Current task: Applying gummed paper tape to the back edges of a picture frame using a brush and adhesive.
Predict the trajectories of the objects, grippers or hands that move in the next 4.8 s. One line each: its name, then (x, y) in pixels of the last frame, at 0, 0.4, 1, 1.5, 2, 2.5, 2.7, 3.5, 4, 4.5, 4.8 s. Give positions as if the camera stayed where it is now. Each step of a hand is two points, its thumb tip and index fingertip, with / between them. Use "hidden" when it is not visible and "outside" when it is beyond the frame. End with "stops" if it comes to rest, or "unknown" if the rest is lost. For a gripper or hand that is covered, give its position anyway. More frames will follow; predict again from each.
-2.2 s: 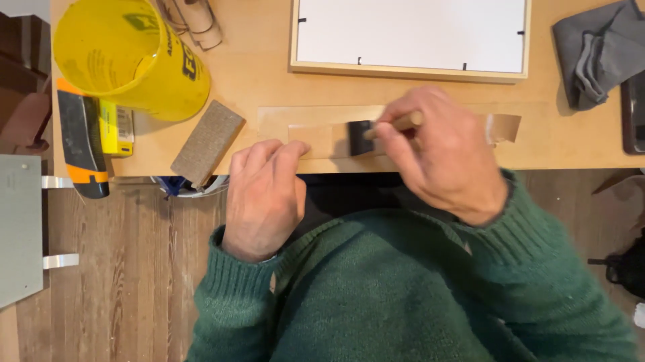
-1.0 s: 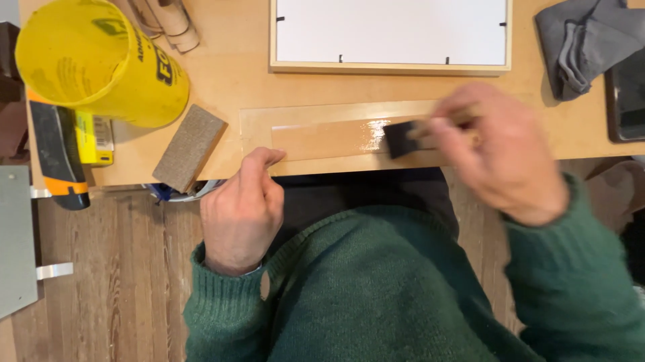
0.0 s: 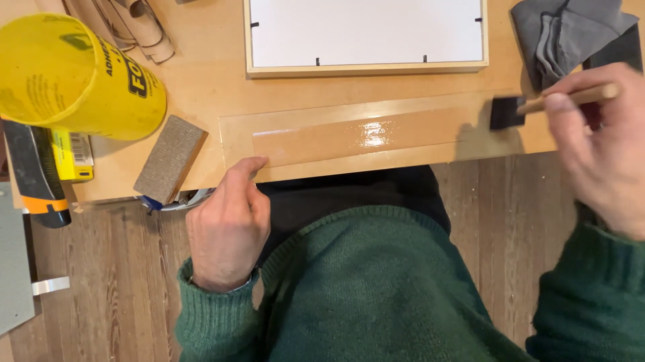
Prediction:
black foam brush with wooden handle: (544, 104) (347, 136) (534, 104) (537, 110) (463, 112) (265, 116) (227, 120) (232, 149) (225, 152) (236, 137) (291, 100)
left hand: (249, 183)/(255, 158) (250, 186)/(256, 160) (251, 184)/(258, 158) (278, 218)/(291, 203) (324, 208)/(319, 219) (318, 202)/(316, 210) stops
right hand: (549, 100)/(555, 89) (371, 118)/(384, 116) (562, 92)/(564, 98) (565, 95)/(573, 101) (463, 102)/(465, 94) (257, 130)/(270, 121) (207, 140)/(219, 129) (204, 173)/(217, 161) (206, 172)/(218, 160) (221, 158)/(239, 148) (276, 121)/(291, 112)

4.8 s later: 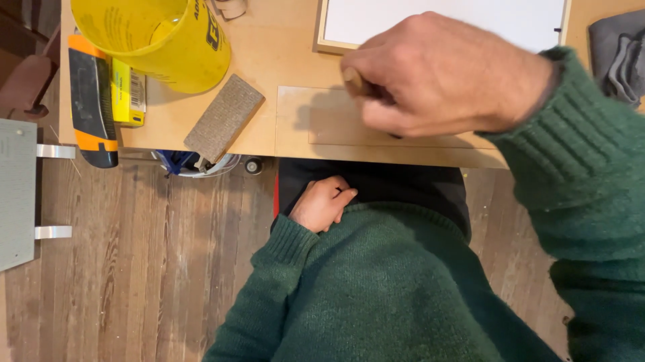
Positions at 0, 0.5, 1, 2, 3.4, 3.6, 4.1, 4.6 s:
black foam brush with wooden handle: (362, 84) (299, 96) (565, 118) (623, 142) (106, 14) stops
right hand: (366, 99)/(380, 93) (306, 99)/(299, 91) (599, 112)/(585, 111) outside unknown

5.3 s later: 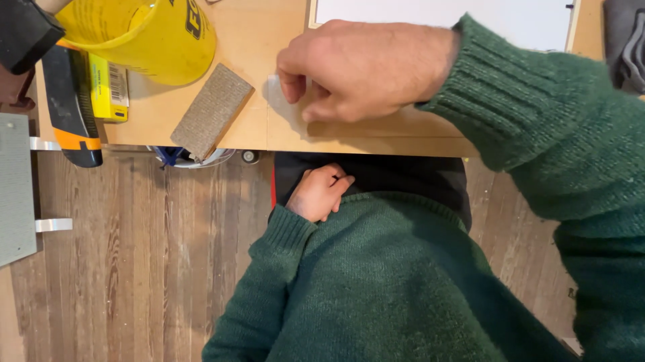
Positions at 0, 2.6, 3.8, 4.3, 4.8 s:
brown gummed paper tape strip: (388, 127) hidden outside outside outside

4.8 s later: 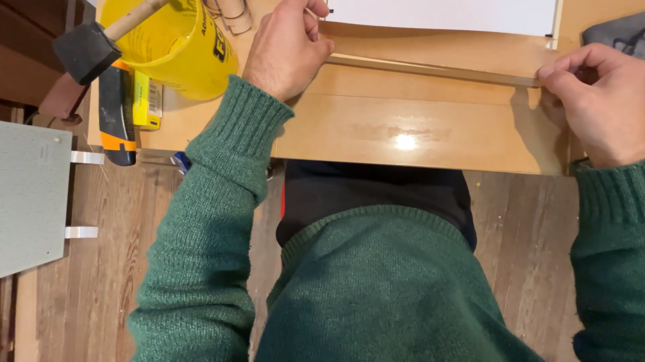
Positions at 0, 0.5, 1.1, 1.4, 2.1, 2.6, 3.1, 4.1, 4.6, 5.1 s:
left hand: (328, 43)/(319, 17) (327, 46)/(316, 18) (324, 51)/(315, 20) (325, 50)/(314, 21) (403, 138)/(364, 72) (407, 138)/(364, 71) (407, 139)/(364, 71) (396, 135)/(349, 73) (384, 136)/(344, 73) (380, 135)/(343, 74)

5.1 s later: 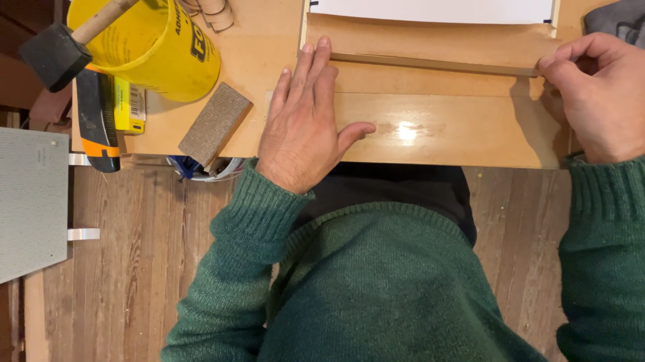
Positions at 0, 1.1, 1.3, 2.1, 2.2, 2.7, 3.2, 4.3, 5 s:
brown gummed paper tape strip: (427, 42) (427, 45) (428, 45) (425, 48) (423, 48) (421, 52) (421, 50) (437, 42) (441, 41)
left hand: (371, 129)/(329, 66) (413, 131)/(377, 71) (444, 132)/(399, 67) (502, 146)/(465, 82) (515, 150)/(482, 84) (514, 157)/(491, 90) (517, 157)/(490, 91) (551, 161)/(530, 90) (552, 170)/(532, 92)
right hand: (547, 59)/(554, 61) (548, 63)/(553, 67) (548, 62)/(553, 66) (544, 75)/(545, 79) (542, 75)/(546, 78) (534, 78)/(544, 81) (533, 75)/(564, 72) (577, 87)/(603, 55) (566, 91)/(588, 60)

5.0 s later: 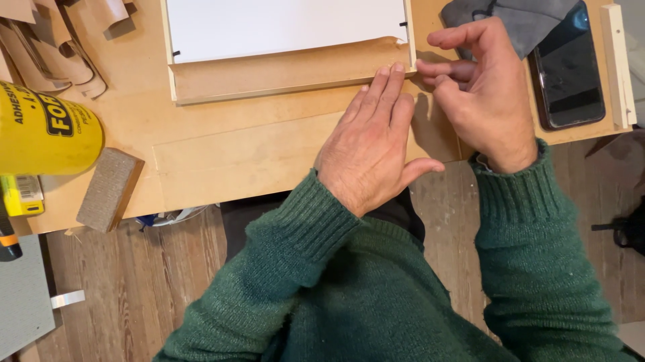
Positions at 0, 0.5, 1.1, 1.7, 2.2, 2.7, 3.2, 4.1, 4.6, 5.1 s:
brown gummed paper tape strip: (290, 67) (292, 68) (293, 68) (286, 74) (263, 80) (255, 80) (279, 68) (268, 65) (285, 60) (285, 62)
wooden picture frame with white backing: (286, 20) (286, 20) (286, 20) (285, 21) (271, 19) (259, 22) (269, 13) outside outside (304, 3)
left hand: (441, 166)/(403, 91) (444, 170)/(404, 90) (442, 171)/(404, 93) (435, 168)/(402, 95) (231, 154)/(170, 106) (127, 72)/(90, 69) (150, 74)/(117, 76) (166, 63)/(165, 67) (172, 60)/(168, 65) (173, 66)/(171, 69)
right hand: (441, 78)/(449, 44) (441, 79)/(448, 40) (437, 80)/(445, 44) (437, 79)/(445, 45) (385, 71)/(401, 53) (353, 78)/(372, 67) (385, 33)/(401, 27) (312, 71)/(319, 60) (182, 98)/(191, 93) (175, 102)/(183, 91)

